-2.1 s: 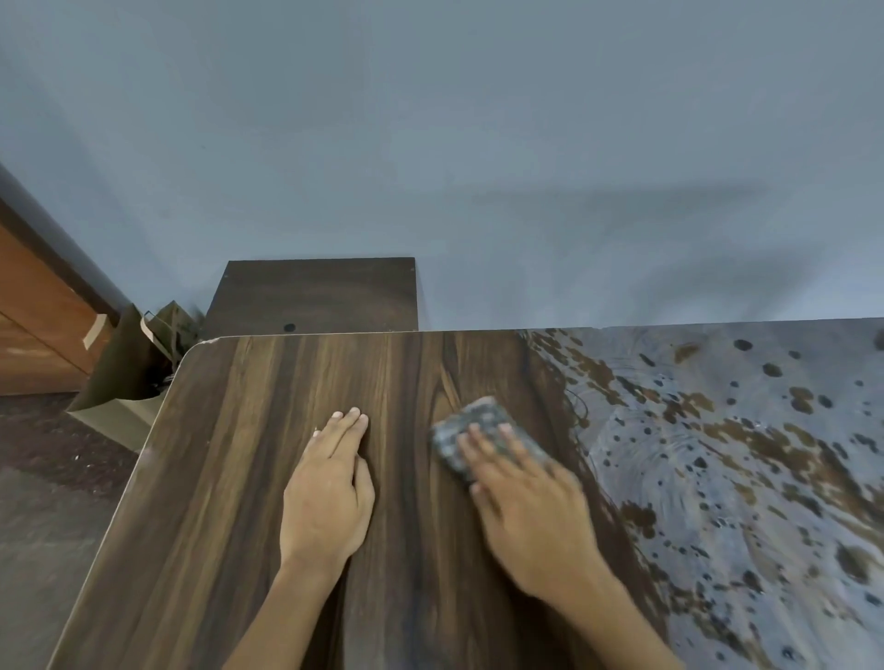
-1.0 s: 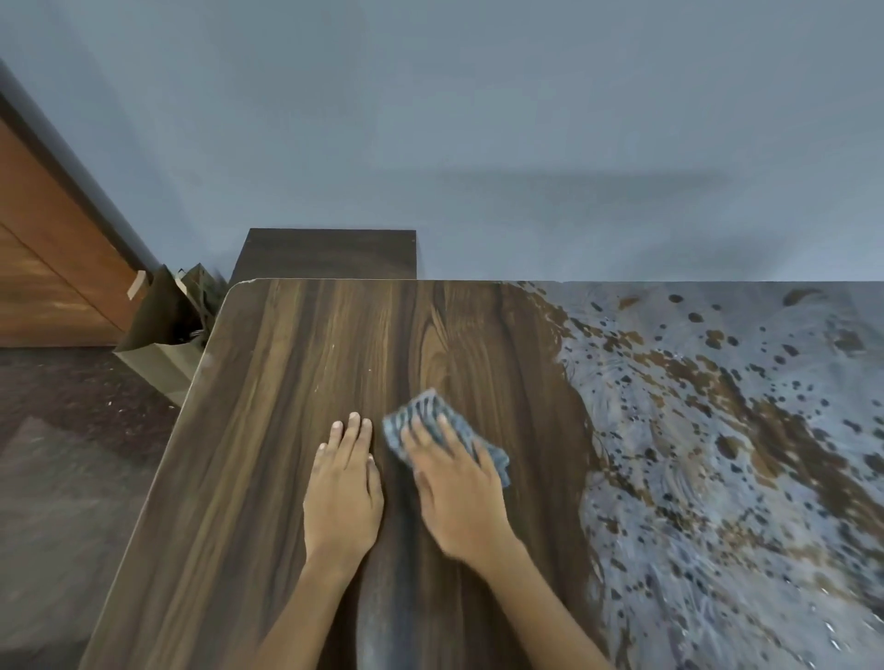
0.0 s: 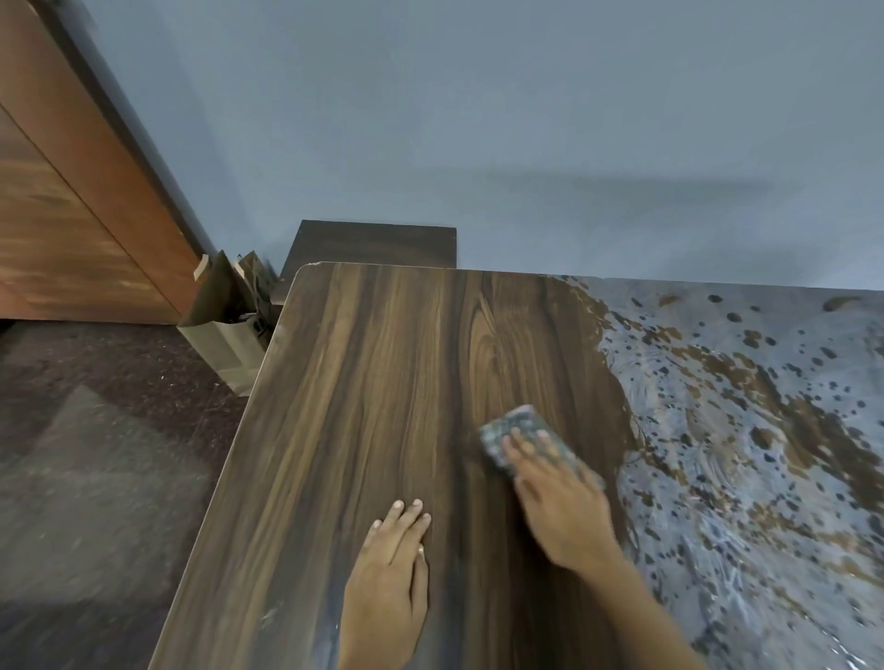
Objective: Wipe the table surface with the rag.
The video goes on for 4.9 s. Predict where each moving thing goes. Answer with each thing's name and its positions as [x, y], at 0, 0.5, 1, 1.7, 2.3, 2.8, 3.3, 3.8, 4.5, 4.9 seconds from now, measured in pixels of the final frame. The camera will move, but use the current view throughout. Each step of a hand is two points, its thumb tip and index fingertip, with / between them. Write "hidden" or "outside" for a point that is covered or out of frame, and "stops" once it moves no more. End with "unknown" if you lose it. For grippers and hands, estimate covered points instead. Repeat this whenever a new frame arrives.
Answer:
blue-grey checkered rag: [526, 445] [486, 543] [471, 485] [481, 557] [503, 618] outside outside outside outside outside
left hand: [419, 537]/[428, 520] [396, 570]/[384, 532] [381, 621]/[366, 575] [357, 636]/[332, 577] outside/[290, 607] outside outside outside outside outside/[574, 629]
right hand: [524, 469]/[508, 427] [468, 588]/[446, 550] [448, 516]/[434, 464] [454, 597]/[441, 537] [469, 655]/[460, 585] outside outside outside outside outside

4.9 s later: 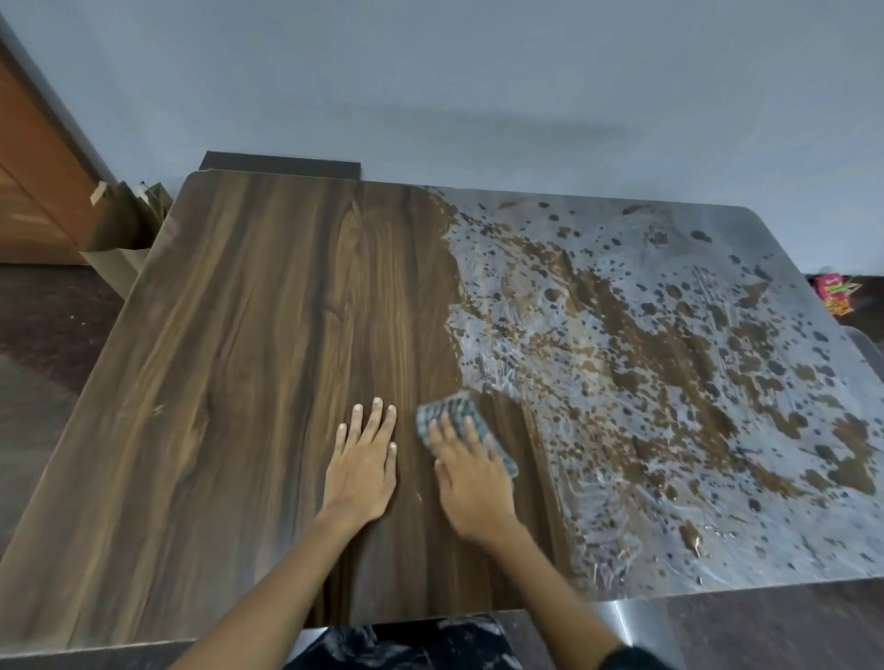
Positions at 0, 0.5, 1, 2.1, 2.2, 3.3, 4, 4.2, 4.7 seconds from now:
blue-grey checkered rag: [460, 431] [491, 363] [507, 342] [506, 327] [508, 296] [484, 322] [499, 263] [481, 228] [500, 214]
left hand: [391, 443]/[388, 402] [393, 398]/[386, 364] [394, 380]/[386, 349] [400, 371]/[396, 338] [399, 377]/[395, 343] [423, 312]/[407, 286] [412, 268]/[406, 245] [414, 267]/[407, 244] [419, 238]/[411, 216]
right hand: [439, 455]/[435, 418] [468, 372]/[471, 340] [495, 353]/[497, 324] [500, 340]/[497, 314] [495, 303]/[499, 280] [478, 343]/[470, 319] [495, 272]/[492, 255] [467, 234]/[471, 216] [488, 220]/[491, 203]

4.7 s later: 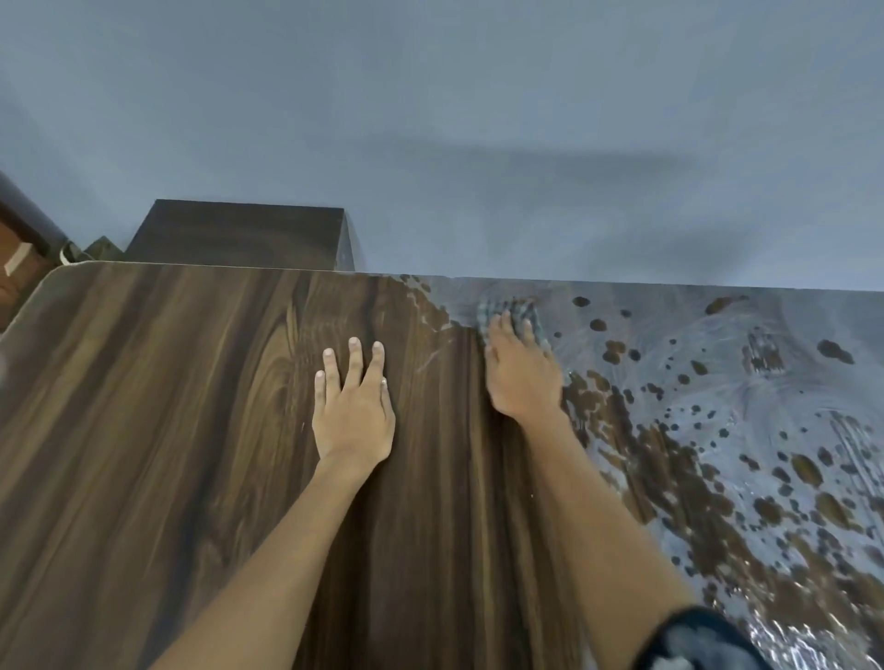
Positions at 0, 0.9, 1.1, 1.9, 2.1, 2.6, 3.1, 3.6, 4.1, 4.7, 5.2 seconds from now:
blue-grey checkered rag: [512, 330] [482, 323] [484, 295] [574, 298] [535, 344] [555, 356] [567, 438] [334, 473] [510, 466] [571, 479] outside
left hand: [380, 377]/[371, 337] [388, 370]/[374, 336] [388, 370]/[375, 338] [382, 374]/[392, 347] [382, 374]/[390, 347] [381, 396]/[383, 359] [397, 582]/[383, 515] [320, 630]/[290, 582] [366, 663]/[297, 585] outside/[260, 613] outside/[241, 625]
right hand: [493, 342]/[498, 309] [477, 337]/[476, 301] [456, 301]/[471, 258] [552, 303]/[571, 278] [504, 352]/[523, 320] [529, 364]/[540, 328] [544, 455]/[548, 408] [322, 518]/[297, 478] [479, 476]/[486, 427] [536, 486]/[549, 438] outside

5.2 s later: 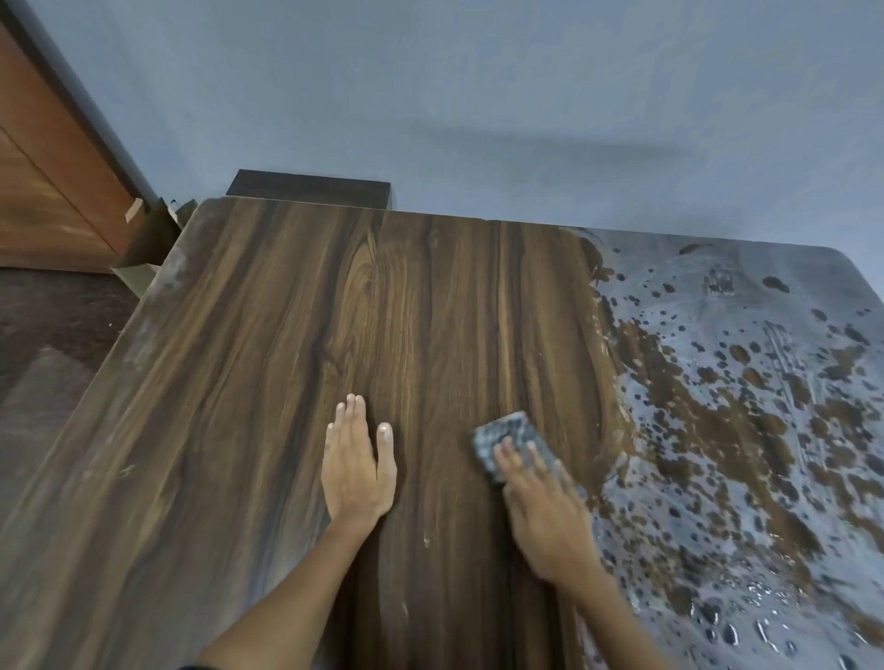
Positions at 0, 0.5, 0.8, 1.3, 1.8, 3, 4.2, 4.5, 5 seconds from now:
blue-grey checkered rag: [518, 450] [406, 461] [513, 522] [455, 363] [418, 534] [553, 500] outside outside [763, 669]
left hand: [383, 425]/[357, 398] [372, 439]/[349, 408] [421, 486]/[401, 429] [386, 506]/[367, 465] [383, 532]/[343, 477] [352, 533]/[292, 513] outside outside/[453, 667] [493, 662]/[471, 594]
right hand: [510, 484]/[499, 444] [392, 510]/[366, 475] [509, 576]/[491, 525] [433, 375]/[432, 342] [412, 583]/[383, 542] [521, 512]/[526, 463] outside/[706, 666] outside outside/[743, 629]

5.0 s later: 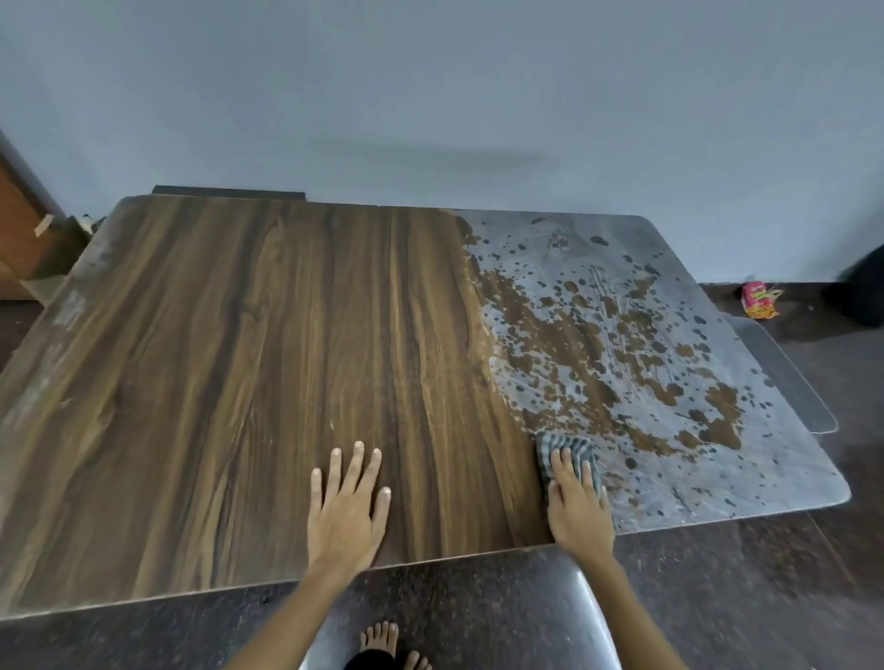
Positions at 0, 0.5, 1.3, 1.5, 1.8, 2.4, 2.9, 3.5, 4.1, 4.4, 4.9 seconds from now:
blue-grey checkered rag: [569, 464] [502, 487] [514, 370] [490, 315] [488, 394] [467, 324] [446, 272] [468, 238] [485, 221] [439, 241] [424, 221]
left hand: [382, 487]/[370, 457] [393, 432]/[360, 412] [417, 390]/[381, 376] [417, 390]/[381, 376] [413, 391]/[380, 376] [423, 315]/[407, 298] [399, 270]/[395, 259] [429, 273]/[409, 261] [448, 290]/[429, 271] [445, 288]/[426, 269] [442, 279]/[425, 263]
right hand: [555, 479]/[559, 446] [494, 532]/[482, 493] [515, 392]/[499, 369] [476, 328]/[470, 306] [490, 424]/[470, 405] [462, 342]/[449, 327] [434, 288]/[426, 269] [453, 245]/[452, 227] [476, 229]/[477, 214] [435, 256]/[423, 241] [415, 230]/[406, 213]

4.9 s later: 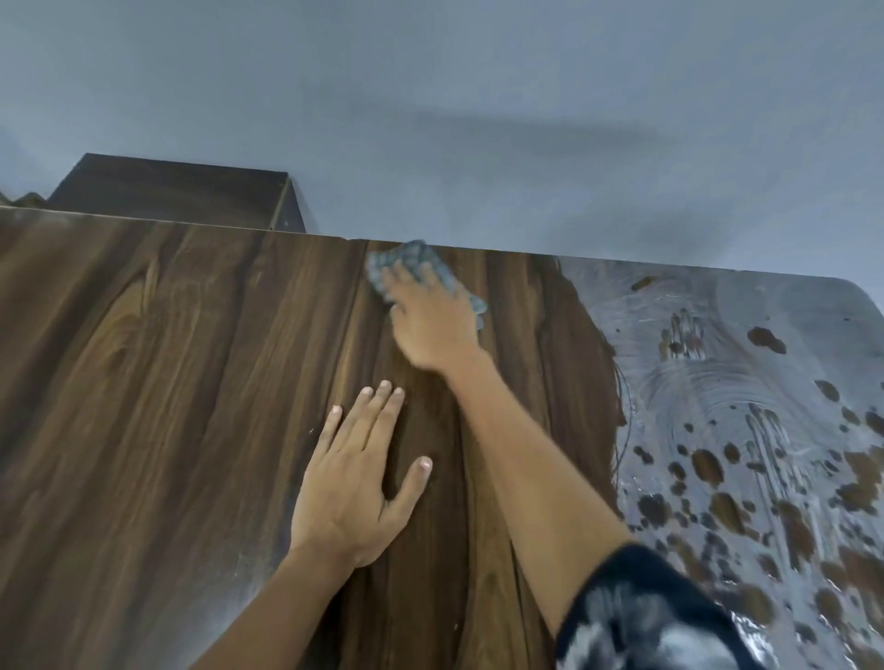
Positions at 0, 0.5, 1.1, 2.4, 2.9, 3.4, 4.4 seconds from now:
blue-grey checkered rag: [420, 282] [489, 299] [575, 450] outside outside outside outside
left hand: [424, 453]/[401, 393] [389, 444]/[347, 411] [303, 478]/[278, 430] [434, 607]/[396, 479] outside/[429, 634] outside outside
right hand: [398, 300]/[388, 261] [459, 306]/[458, 272] [562, 475]/[554, 425] outside/[615, 633] outside outside outside

